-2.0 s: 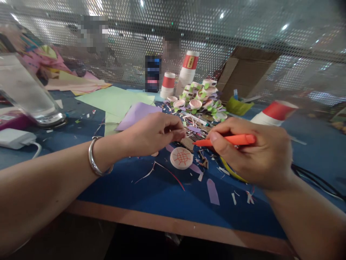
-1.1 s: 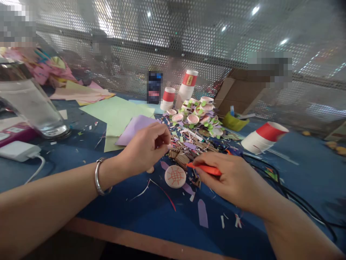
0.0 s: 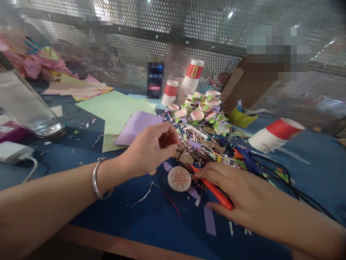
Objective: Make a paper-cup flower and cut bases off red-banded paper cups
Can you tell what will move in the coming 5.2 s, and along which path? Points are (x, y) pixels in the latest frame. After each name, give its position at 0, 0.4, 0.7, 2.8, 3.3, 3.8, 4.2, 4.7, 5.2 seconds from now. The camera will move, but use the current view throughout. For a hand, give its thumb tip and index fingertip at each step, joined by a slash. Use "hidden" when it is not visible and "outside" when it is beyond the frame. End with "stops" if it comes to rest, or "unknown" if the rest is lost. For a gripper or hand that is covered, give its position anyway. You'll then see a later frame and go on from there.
orange marker pen: (213, 188) (198, 196) (198, 196) (198, 196) (198, 196) (198, 196) (197, 200) (198, 194) (198, 187)
round white cup base with red pattern: (179, 178) (179, 178) (179, 178) (179, 180) (180, 180) (179, 183) (175, 182) (178, 170) (178, 182)
light green paper sheet: (115, 107) (115, 107) (115, 107) (124, 102) (95, 40) (141, 51) (138, 53) (142, 60) (180, 106)
left hand: (175, 148)/(175, 145) (180, 140)/(179, 139) (172, 132)/(171, 130) (121, 116)/(112, 112) (82, 72)/(78, 59) (121, 75)/(121, 72) (115, 77)/(115, 67) (116, 81)/(118, 71) (144, 91)/(152, 80)
right hand: (209, 201)/(193, 178) (216, 188)/(193, 179) (209, 173)/(200, 169) (183, 183)/(180, 179) (184, 180)/(180, 175) (183, 185)/(183, 172) (175, 215)/(169, 184) (182, 181)/(176, 166) (225, 178)/(257, 155)

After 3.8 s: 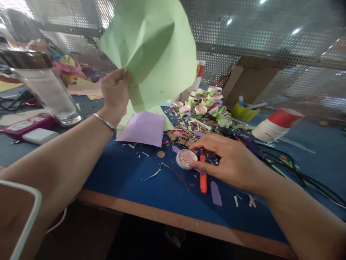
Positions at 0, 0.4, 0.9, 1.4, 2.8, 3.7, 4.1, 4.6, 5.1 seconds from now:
orange marker pen: (203, 174) (203, 176) (204, 167) (204, 155) hidden hidden hidden hidden hidden
round white cup base with red pattern: (187, 159) (183, 158) (186, 150) (187, 153) hidden hidden hidden hidden hidden
light green paper sheet: (151, 51) (149, 52) (152, 58) (186, 92) (181, 167) stops
left hand: (135, 71)/(134, 69) (130, 73)/(129, 65) (130, 76)/(131, 68) (156, 81)/(162, 72) (164, 209)/(169, 207) (152, 189)/(145, 197) (151, 189)/(146, 199) (153, 191)/(148, 202) (149, 191)/(144, 200)
right hand: (190, 160)/(190, 152) (184, 186)/(178, 162) (189, 160)/(183, 149) (227, 149)/(250, 115) (227, 223)/(220, 219) (223, 208)/(226, 219) stops

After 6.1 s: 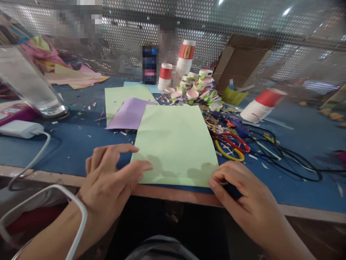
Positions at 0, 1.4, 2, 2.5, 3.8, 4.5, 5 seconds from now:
left hand: (133, 169)/(147, 167) (171, 193)/(184, 181) (176, 206)/(186, 182) (179, 208)/(190, 183) unknown
right hand: (212, 179)/(216, 188) (217, 181)/(222, 188) (221, 195)/(211, 182) (206, 202)/(196, 186) (218, 203)/(219, 185) (237, 151)/(235, 147) (243, 150)/(239, 146)

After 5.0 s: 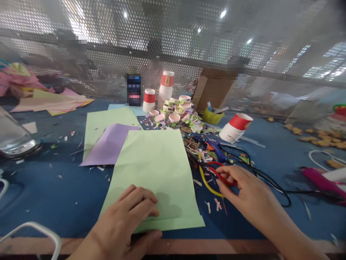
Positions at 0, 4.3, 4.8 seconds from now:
left hand: (152, 224)/(158, 221) (160, 231)/(197, 231) (165, 233)/(193, 228)

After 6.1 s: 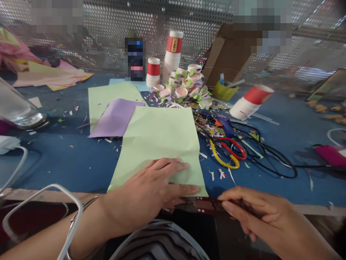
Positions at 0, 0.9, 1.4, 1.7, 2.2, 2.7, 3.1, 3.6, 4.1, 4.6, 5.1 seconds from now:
light green paper sheet: (161, 147) (162, 149) (162, 148) (161, 149) (161, 149) (161, 151) (169, 151) stops
small knife with dark red handle: (206, 206) (200, 207) (197, 206) (192, 206) (192, 206) (196, 206) (207, 205) (206, 205) (201, 205) (200, 207) (198, 207)
left hand: (182, 199)/(199, 192) (157, 187)/(178, 172) (158, 191)/(173, 172) (164, 197)/(173, 172) (159, 192)/(170, 173) (141, 184)/(142, 194) (157, 189)/(166, 192) (154, 195)/(178, 190) (153, 201)/(181, 193) (149, 208)/(175, 185) (146, 211)/(167, 184)
right hand: (221, 203)/(219, 208) (215, 204)/(215, 210) (212, 204)/(213, 211) (208, 204)/(209, 212) (207, 204)/(210, 213) (213, 205)/(216, 215) (224, 209)/(226, 214) (220, 207)/(221, 211) (215, 207)/(217, 212) (215, 206)/(220, 217) (214, 206)/(220, 218)

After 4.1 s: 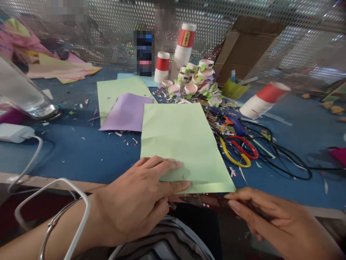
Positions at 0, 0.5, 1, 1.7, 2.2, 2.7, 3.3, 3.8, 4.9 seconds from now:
light green paper sheet: (179, 146) (179, 147) (179, 147) (178, 146) (178, 146) (179, 148) (189, 153) stops
small knife with dark red handle: (211, 201) (211, 203) (208, 203) (203, 200) (197, 202) (208, 202) (220, 212) (221, 212) (212, 210)
left hand: (164, 195)/(192, 188) (160, 201)/(186, 180) (156, 204)/(178, 179) (153, 206)/(177, 179) (151, 206)/(178, 179) (160, 194)/(163, 182) (183, 195)/(180, 202) (178, 194)/(175, 199) (174, 193)/(192, 197)
right hand: (228, 204)/(228, 208) (228, 203)/(231, 213) (226, 203)/(231, 215) (221, 204)/(226, 216) (214, 205)/(210, 206) (225, 208)/(224, 208) (244, 220)/(235, 205) (243, 219)/(233, 204) (234, 219)/(223, 206)

